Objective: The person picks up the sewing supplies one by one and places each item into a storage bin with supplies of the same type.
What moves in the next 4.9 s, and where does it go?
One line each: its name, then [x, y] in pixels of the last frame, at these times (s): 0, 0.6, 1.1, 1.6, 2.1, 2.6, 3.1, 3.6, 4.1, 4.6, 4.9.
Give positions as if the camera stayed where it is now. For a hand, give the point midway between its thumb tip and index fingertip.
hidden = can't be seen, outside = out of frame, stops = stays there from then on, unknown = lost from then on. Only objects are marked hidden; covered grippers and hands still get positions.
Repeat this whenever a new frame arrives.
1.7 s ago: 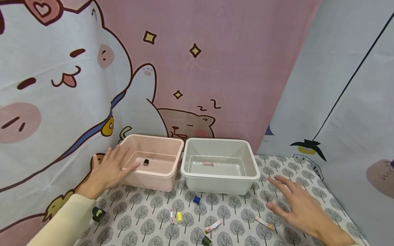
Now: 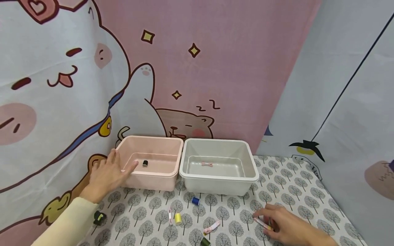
white and pink needle threader: [263, 223] [262, 224] [261, 222] [261, 216] [258, 207] [255, 196] [251, 180] [242, 163] [233, 150] [227, 143] [223, 142]
right hand: [262, 226] [262, 224] [262, 224] [263, 219] [262, 209] [260, 199] [257, 181] [247, 164] [238, 151] [232, 144] [229, 143]

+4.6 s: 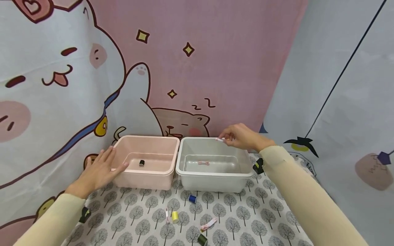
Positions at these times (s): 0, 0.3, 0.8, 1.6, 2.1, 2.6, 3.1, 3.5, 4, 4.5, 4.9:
white and pink needle threader: [222, 140] [219, 139] [218, 149] hidden hidden hidden hidden hidden hidden hidden hidden
right hand: [227, 141] [224, 141] [223, 139] [225, 138] [224, 148] [225, 164] [222, 183] [214, 203] [208, 226] [204, 238] [204, 241]

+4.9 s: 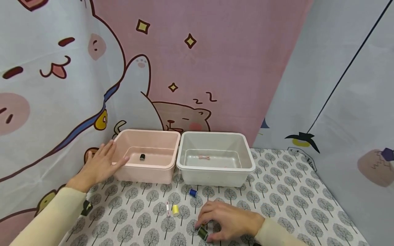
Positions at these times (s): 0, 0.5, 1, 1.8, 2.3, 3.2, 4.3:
dark green thread spool: [203, 233] [202, 231] [199, 226] [197, 205] [195, 190] [185, 157] [167, 138]
right hand: [205, 235] [204, 234] [202, 230] [201, 208] [198, 193] [187, 160] [169, 140]

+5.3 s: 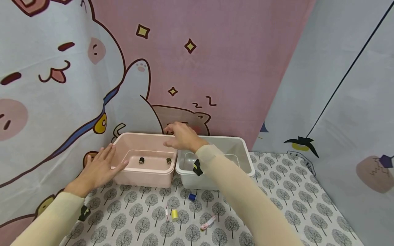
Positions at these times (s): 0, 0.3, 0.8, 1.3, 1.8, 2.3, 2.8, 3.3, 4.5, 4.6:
right hand: [168, 137] [170, 139] [175, 144] [177, 156] [181, 167] [186, 177] [190, 191] [197, 206] [208, 223] [208, 225]

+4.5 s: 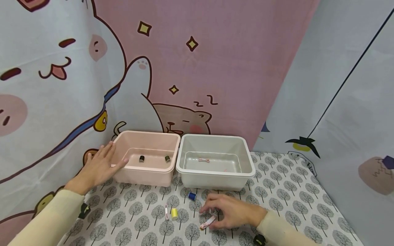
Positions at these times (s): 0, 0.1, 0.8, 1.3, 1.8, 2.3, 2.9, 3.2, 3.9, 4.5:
white and pink needle threader: [207, 222] [207, 222] [207, 221] [207, 220] [207, 216] [207, 212] [208, 201] [210, 196] [212, 182] [214, 170]
right hand: [208, 223] [208, 224] [211, 226] [212, 224] [212, 220] [211, 216] [214, 204] [215, 200] [218, 185] [219, 172]

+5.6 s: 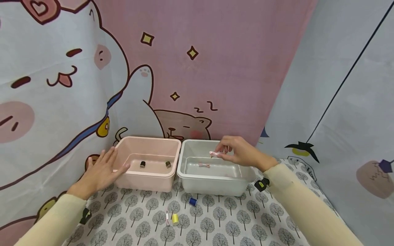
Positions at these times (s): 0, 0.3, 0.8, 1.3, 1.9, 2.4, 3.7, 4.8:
white and pink needle threader: [216, 153] [217, 148] [219, 144] [221, 142] [220, 166] stops
right hand: [221, 156] [222, 151] [224, 146] [226, 144] [226, 141] [226, 144] [219, 161] [205, 186]

